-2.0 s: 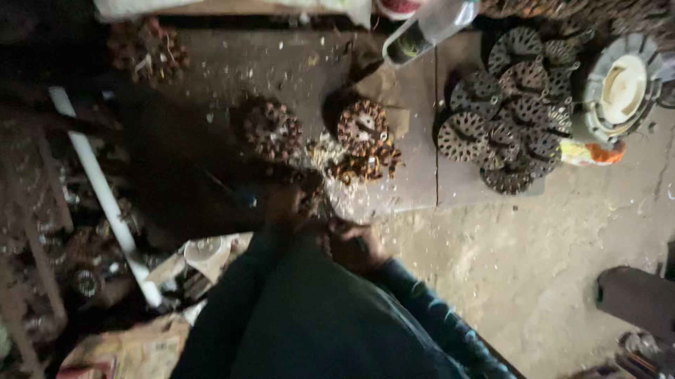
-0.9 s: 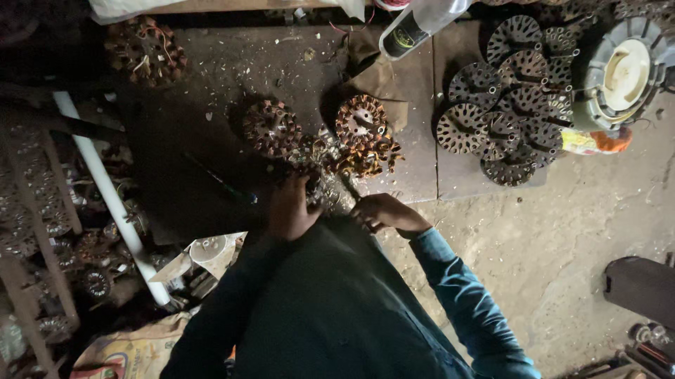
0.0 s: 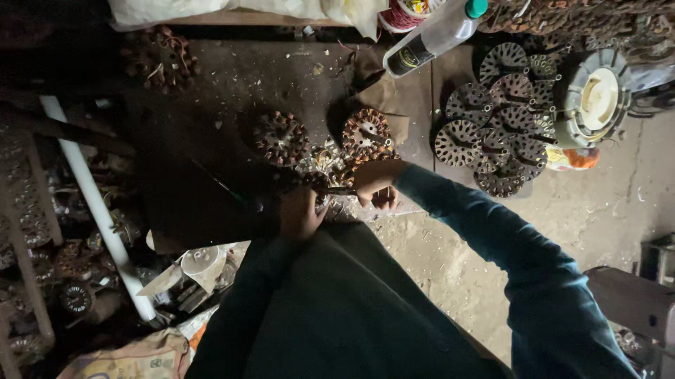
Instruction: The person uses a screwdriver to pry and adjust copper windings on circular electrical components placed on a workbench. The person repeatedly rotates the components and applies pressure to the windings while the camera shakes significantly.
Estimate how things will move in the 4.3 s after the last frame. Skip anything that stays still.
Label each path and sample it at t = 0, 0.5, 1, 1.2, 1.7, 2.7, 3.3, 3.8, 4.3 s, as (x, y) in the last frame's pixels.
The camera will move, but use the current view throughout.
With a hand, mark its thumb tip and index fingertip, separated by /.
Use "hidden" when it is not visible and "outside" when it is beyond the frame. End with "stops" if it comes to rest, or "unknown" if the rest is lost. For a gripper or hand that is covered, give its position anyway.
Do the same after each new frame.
metal pliers: (343, 191) (345, 207) (342, 205) (335, 210) hidden hidden (347, 186) (341, 192) (333, 194)
left hand: (330, 202)/(315, 193) (327, 202)/(315, 193) (319, 202)/(310, 193) (315, 201)/(311, 191) (327, 198)/(323, 184) (330, 193)/(327, 172) (321, 196)/(312, 183) (322, 195)/(312, 185) (318, 199)/(305, 190)
right hand: (369, 200)/(366, 203) (350, 235)/(355, 226) (353, 222)/(350, 209) (349, 231)/(346, 216) (323, 235)/(321, 221) (372, 206)/(362, 198) (368, 197)/(362, 198) (345, 213)/(353, 205) (351, 208)/(339, 206)

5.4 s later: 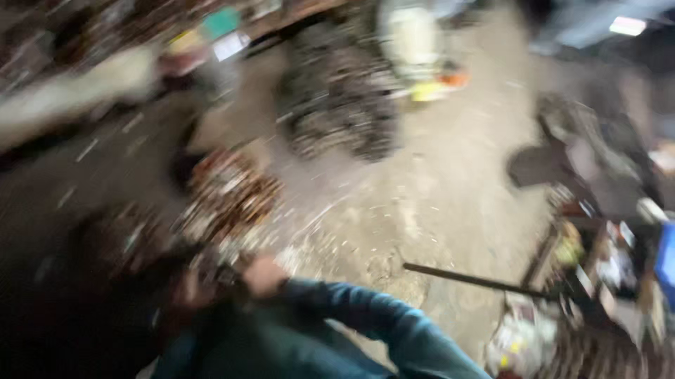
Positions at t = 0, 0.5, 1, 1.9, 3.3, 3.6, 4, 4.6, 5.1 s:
metal pliers: hidden hidden (318, 262) (343, 243) (296, 215) (279, 213) (257, 220) stops
bare slotted steel stator: hidden hidden (207, 236) (207, 236) (204, 246) (205, 257) (208, 264) (298, 205) (342, 162)
copper-wound stator: (118, 240) (118, 240) (118, 240) (118, 240) (118, 240) (118, 240) (118, 240) (118, 240) (117, 214)
left hand: (215, 273)/(198, 270) (245, 315)/(241, 312) (277, 343)/(267, 344) (246, 289)/(222, 272) (186, 249)/(173, 242) (184, 262)/(180, 261) (197, 275)/(189, 273) (156, 291)/(136, 285) (106, 211)/(107, 216)
right hand: (241, 289)/(231, 268) (288, 238)/(264, 246) (329, 269)/(307, 271) (353, 260)/(340, 257) (297, 238)/(291, 232) (270, 231)/(271, 220) (224, 242)/(221, 237) (334, 185)/(330, 190) (332, 174)/(351, 166)

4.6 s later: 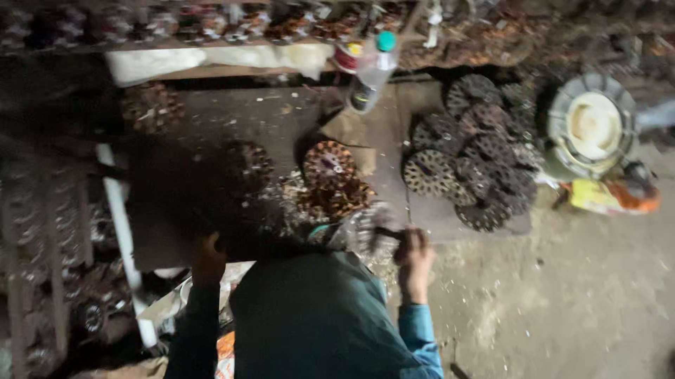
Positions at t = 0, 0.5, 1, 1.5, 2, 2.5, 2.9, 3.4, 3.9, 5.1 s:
metal pliers: (327, 227) (327, 227) (334, 227) (332, 220) (331, 223) (338, 227) (366, 245) (315, 234) (310, 238) (320, 248)
bare slotted steel stator: (369, 231) (429, 214) stops
copper-wound stator: (245, 168) (239, 171) (238, 178) stops
copper-wound stator with loose leads: (152, 107) (152, 107) (152, 107) (145, 111) (148, 124) (233, 216) (280, 231) (286, 223) (279, 222) (290, 223)
left hand: (235, 241)/(227, 229) (237, 168)/(237, 172) (249, 188)/(245, 180) (146, 126)/(149, 121) (154, 141)/(145, 127) (236, 230)/(228, 223) (289, 244)/(282, 227) (294, 240)/(289, 215) (293, 242)/(283, 207) (298, 248)/(298, 218)
right hand: (410, 228)/(404, 231) (415, 219)/(440, 221) (324, 225)/(333, 233) (324, 222)/(326, 226) (321, 215)/(330, 232) (343, 220)/(340, 225) (365, 251)/(360, 246) (325, 246)/(326, 248) (326, 247)/(326, 247) (320, 274)/(322, 261)

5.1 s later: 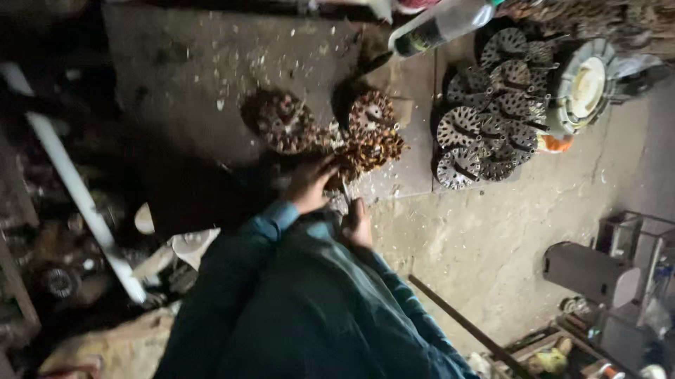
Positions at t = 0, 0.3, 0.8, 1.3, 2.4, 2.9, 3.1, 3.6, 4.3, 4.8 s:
metal pliers: (348, 198) (354, 196) (359, 179) (358, 196) (365, 175) (360, 184) (362, 195) (356, 193) (368, 184) (363, 202)
copper-wound stator with loose leads: (328, 175) (326, 181) (328, 174) (332, 176) (334, 170) (331, 177) (336, 175) (335, 171) (336, 173) (349, 177)
left hand: (331, 200)/(336, 170) (336, 197)/(332, 165) (330, 163)/(328, 158) (333, 167)/(336, 161) (331, 164)/(329, 158) (330, 167)/(331, 161) (333, 166)/(334, 158) (331, 157)/(334, 161) (338, 159)/(334, 156) (358, 163)/(350, 166)
right hand: (346, 223)/(350, 211) (365, 214)/(362, 214) (377, 185)/(380, 192) (369, 215)/(369, 216) (387, 178)/(391, 184) (378, 192)/(381, 199) (375, 204)/(375, 206) (366, 210)/(365, 210) (381, 194)/(383, 195) (372, 220)/(370, 219)

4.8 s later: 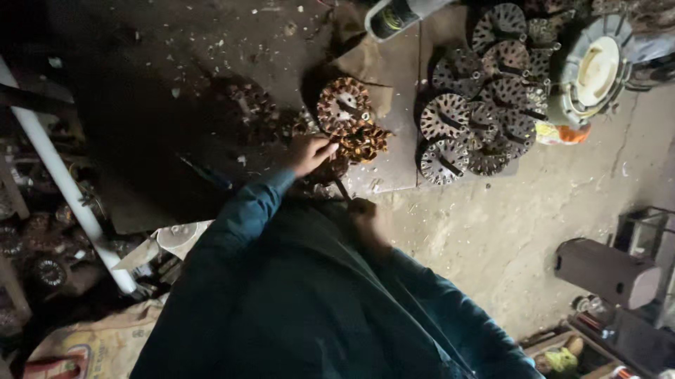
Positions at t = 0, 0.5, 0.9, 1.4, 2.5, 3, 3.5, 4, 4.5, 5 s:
metal pliers: (344, 193) (335, 189) (321, 174) (348, 167) (353, 168) (346, 177) (346, 173) (333, 174) (355, 167) (355, 176)
copper-wound stator with loose leads: (326, 165) (317, 160) (305, 154) (314, 157) (318, 148) (324, 156) (323, 154) (323, 154) (321, 160) (324, 165)
left hand: (334, 150)/(328, 154) (323, 141)/(316, 145) (300, 131)/(303, 142) (302, 138)/(302, 131) (314, 142)/(312, 137) (325, 149)/(321, 140) (324, 151)/(327, 138) (324, 151)/(325, 140) (317, 149)/(316, 139) (327, 152)/(326, 143)
right hand: (352, 211)/(351, 210) (331, 209)/(333, 200) (326, 210)/(328, 197) (369, 175)/(368, 178) (360, 189)/(359, 190) (349, 189)/(354, 191) (352, 194)/(357, 194) (345, 189)/(343, 176) (375, 175)/(369, 179) (375, 190)/(369, 177)

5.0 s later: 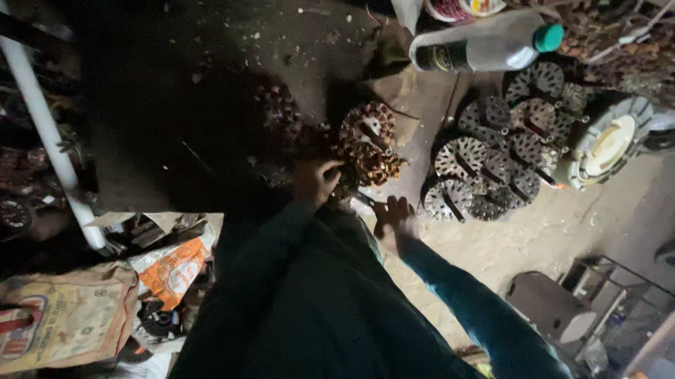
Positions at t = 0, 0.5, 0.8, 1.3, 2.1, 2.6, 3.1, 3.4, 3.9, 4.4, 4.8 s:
metal pliers: (365, 199) (370, 191) (367, 192) (373, 186) (358, 187) (365, 177) (371, 180) (358, 182) (373, 171) (350, 209) (360, 201)
copper-wound stator with loose leads: (335, 181) (340, 175) (331, 168) (335, 165) (334, 175) (327, 172) (338, 161) (332, 172) (335, 170) (332, 179) (333, 176)
left hand: (341, 168)/(341, 158) (343, 161)/(343, 155) (331, 157)/(330, 149) (329, 158)/(326, 148) (331, 166)/(324, 155) (329, 162)/(318, 154) (340, 162)/(332, 152) (340, 169)/(337, 160) (335, 168)/(331, 162) (327, 175)/(324, 163) (332, 169)/(326, 154)
right hand: (382, 217)/(379, 203) (382, 206)/(379, 203) (384, 208)/(372, 192) (377, 210)/(370, 203) (361, 207)/(360, 201) (386, 193)/(379, 192) (379, 203)/(372, 195) (361, 200)/(358, 203) (402, 175)/(403, 179) (353, 225)/(351, 212) (371, 220)/(370, 217)

